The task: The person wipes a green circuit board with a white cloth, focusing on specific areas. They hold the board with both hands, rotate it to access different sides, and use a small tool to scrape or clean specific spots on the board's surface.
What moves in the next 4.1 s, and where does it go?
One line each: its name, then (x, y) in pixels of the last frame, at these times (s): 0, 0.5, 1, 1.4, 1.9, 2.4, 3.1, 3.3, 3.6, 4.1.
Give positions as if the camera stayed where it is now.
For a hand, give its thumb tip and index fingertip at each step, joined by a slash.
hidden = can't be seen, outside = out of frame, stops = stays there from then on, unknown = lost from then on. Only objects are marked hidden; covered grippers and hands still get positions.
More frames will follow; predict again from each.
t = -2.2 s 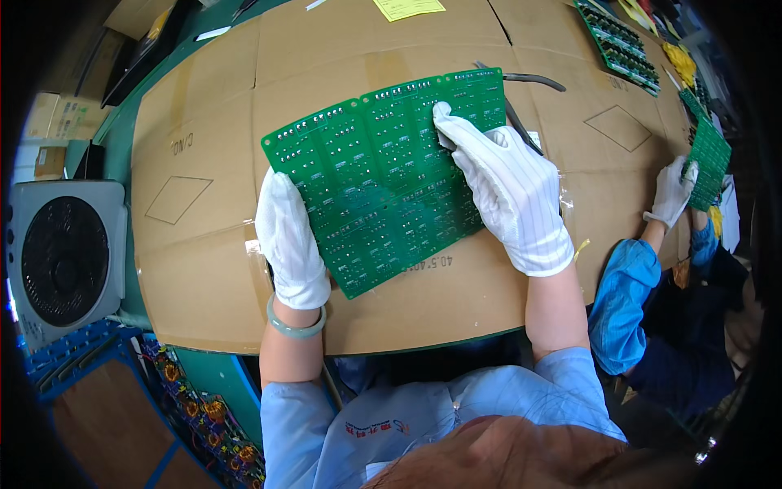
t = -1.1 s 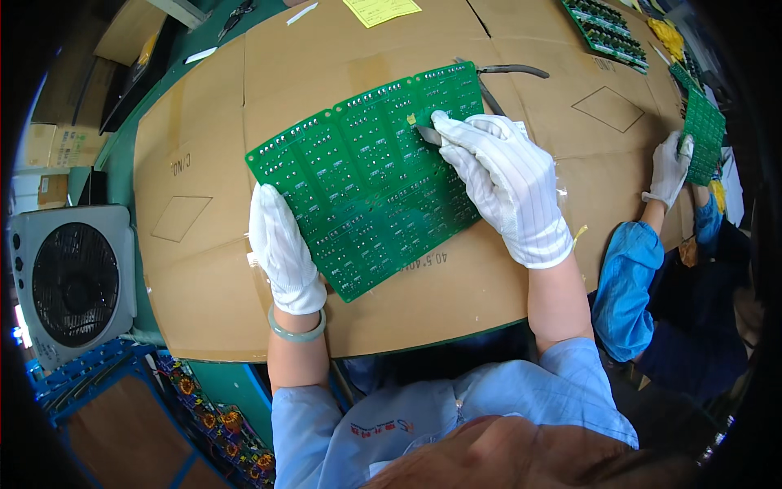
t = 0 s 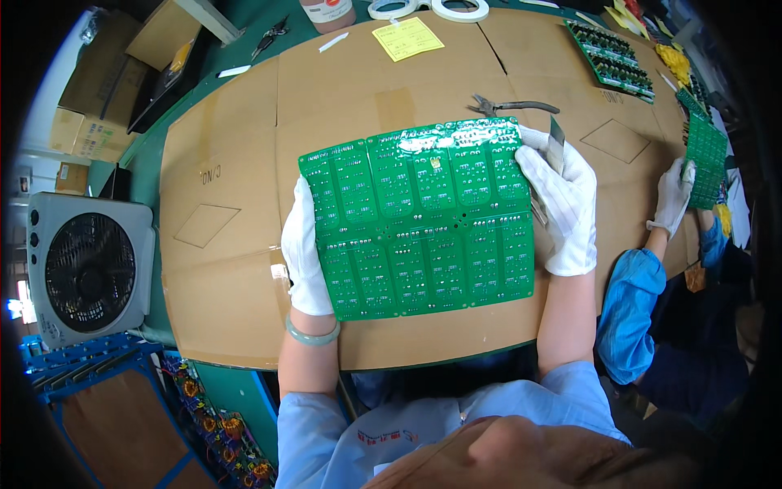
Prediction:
green circuit board with yellow sticker: (419, 222) (418, 221) (415, 224) (425, 195) (542, 115) (604, 143) (620, 151) (613, 146) (623, 150) (611, 144)
scraper blade with white wrapped handle: (555, 149) (555, 152) (556, 152) (523, 154) (678, 223) (607, 120) (632, 150) (655, 202) (640, 203) (645, 182)
left hand: (321, 202)/(325, 171) (294, 192)/(336, 177) (294, 192)/(333, 179) (308, 178)/(355, 152) (470, 93)/(484, 91) (570, 122)/(553, 101) (578, 151)/(569, 112) (580, 135)/(574, 114) (596, 149)/(584, 121) (562, 147)/(580, 119)
right hand: (523, 152)/(513, 134) (520, 157)/(515, 138) (520, 157)/(514, 136) (526, 128)/(515, 114) (685, 213)/(685, 172) (611, 136)/(609, 104) (644, 155)/(646, 135) (666, 189)/(652, 169) (661, 188)/(649, 169) (659, 167)/(646, 161)

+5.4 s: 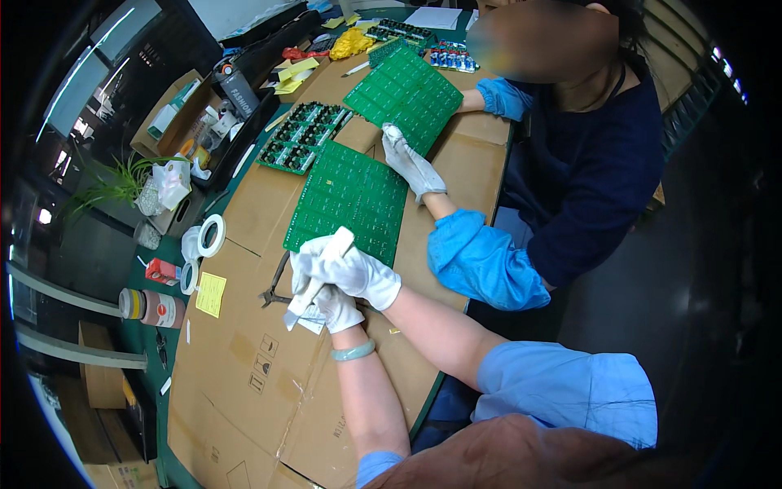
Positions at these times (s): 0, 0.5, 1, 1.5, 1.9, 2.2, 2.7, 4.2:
green circuit board with yellow sticker: (349, 204) (349, 205) (350, 207) (351, 207) (350, 206) (350, 205) (348, 205) (393, 153)
scraper blade with white wrapped handle: (319, 278) (315, 279) (315, 278) (316, 278) (315, 278) (316, 278) (316, 278) (271, 322)
left hand: (308, 259)/(309, 245) (307, 260)/(305, 246) (308, 261)/(305, 247) (310, 260)/(305, 245) (311, 261)/(304, 245) (312, 261)/(305, 246) (311, 259)/(302, 244) (253, 392)/(252, 383)

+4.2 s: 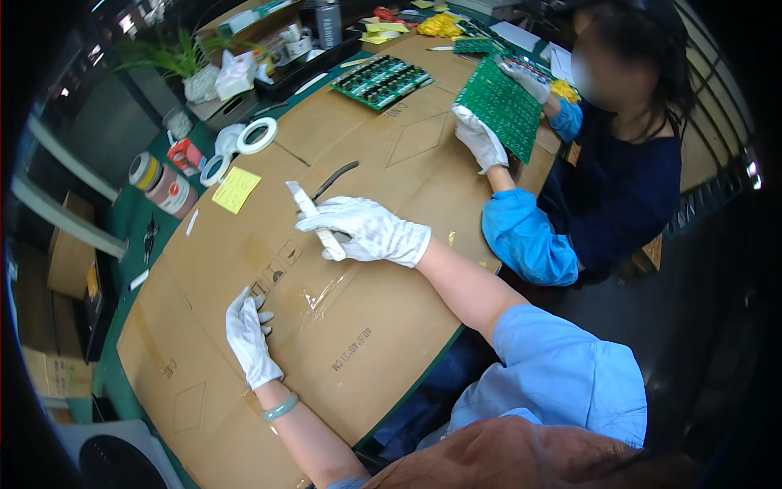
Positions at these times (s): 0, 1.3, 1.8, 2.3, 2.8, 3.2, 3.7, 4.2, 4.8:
scraper blade with white wrapped handle: (315, 220) (333, 241) (323, 237) stops
right hand: (331, 252)/(309, 229) (320, 255)/(321, 242) (322, 260)/(338, 251) stops

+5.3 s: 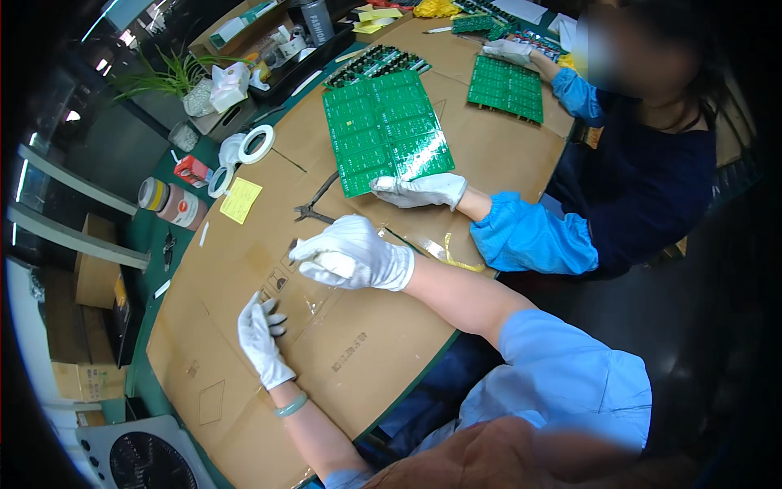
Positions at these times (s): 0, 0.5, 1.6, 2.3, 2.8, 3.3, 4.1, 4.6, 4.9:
green circuit board with yellow sticker: (386, 131) (400, 127) (231, 315) (285, 365) (251, 378) (262, 370) (251, 377) stops
scraper blade with white wrapped handle: (324, 259) (337, 257) (350, 197) (330, 280) (334, 296) (329, 299) (333, 301) (334, 305) (333, 308)
left hand: (257, 306)/(258, 297) (338, 202)/(352, 188) (204, 346)/(202, 330) (260, 350)/(251, 335) (251, 349)/(253, 333) (266, 347)/(252, 333) (250, 348)/(254, 333) stops
right hand: (304, 270)/(305, 257) (313, 270)/(309, 245) (349, 198)/(337, 170) (325, 293)/(311, 265) (324, 308)/(307, 293) (321, 312)/(308, 302) (321, 310)/(311, 304) (323, 311)/(307, 307) (324, 310)/(304, 310)

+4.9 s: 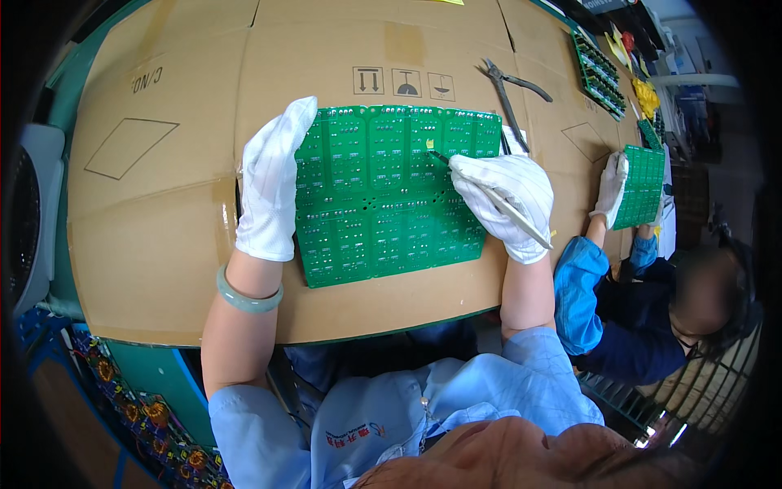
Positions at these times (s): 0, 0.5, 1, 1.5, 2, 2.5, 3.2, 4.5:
scraper blade with white wrapped handle: (494, 198) (503, 192) (500, 197) (500, 199) (497, 200) (496, 197) (497, 185) (554, 156)
left hand: (302, 122)/(314, 103) (298, 128)/(311, 106) (299, 127)/(312, 104) (297, 124)/(313, 104) (298, 122)/(314, 105) (294, 119)/(313, 113) (293, 119)/(306, 111) (270, 123)/(290, 110)
right hand: (460, 181)/(462, 162) (465, 179)/(466, 165) (463, 182)/(466, 166) (462, 184)/(465, 166) (461, 185)/(462, 168) (458, 178)/(460, 166) (458, 173)/(459, 156) (525, 134)/(530, 105)

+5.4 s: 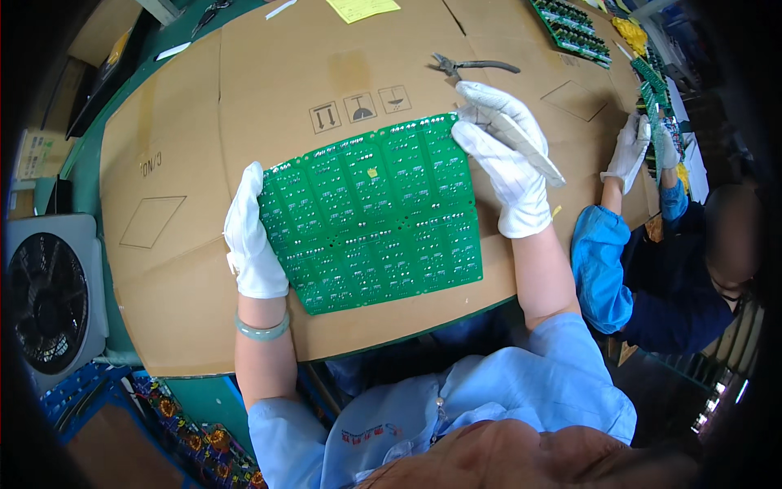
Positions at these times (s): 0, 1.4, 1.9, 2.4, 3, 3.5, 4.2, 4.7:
left hand: (243, 186)/(268, 167) (253, 170)/(279, 158) (259, 169)/(282, 159) (248, 176)/(267, 159) (239, 190)/(255, 165) (237, 188)/(275, 177) (223, 187)/(282, 172) (202, 193)/(292, 177)
right hand: (459, 132)/(464, 92) (450, 124)/(455, 85) (449, 127)/(452, 88) (451, 127)/(455, 91) (457, 125)/(467, 93) (457, 127)/(472, 93) (466, 124)/(480, 92) (476, 125)/(492, 92)

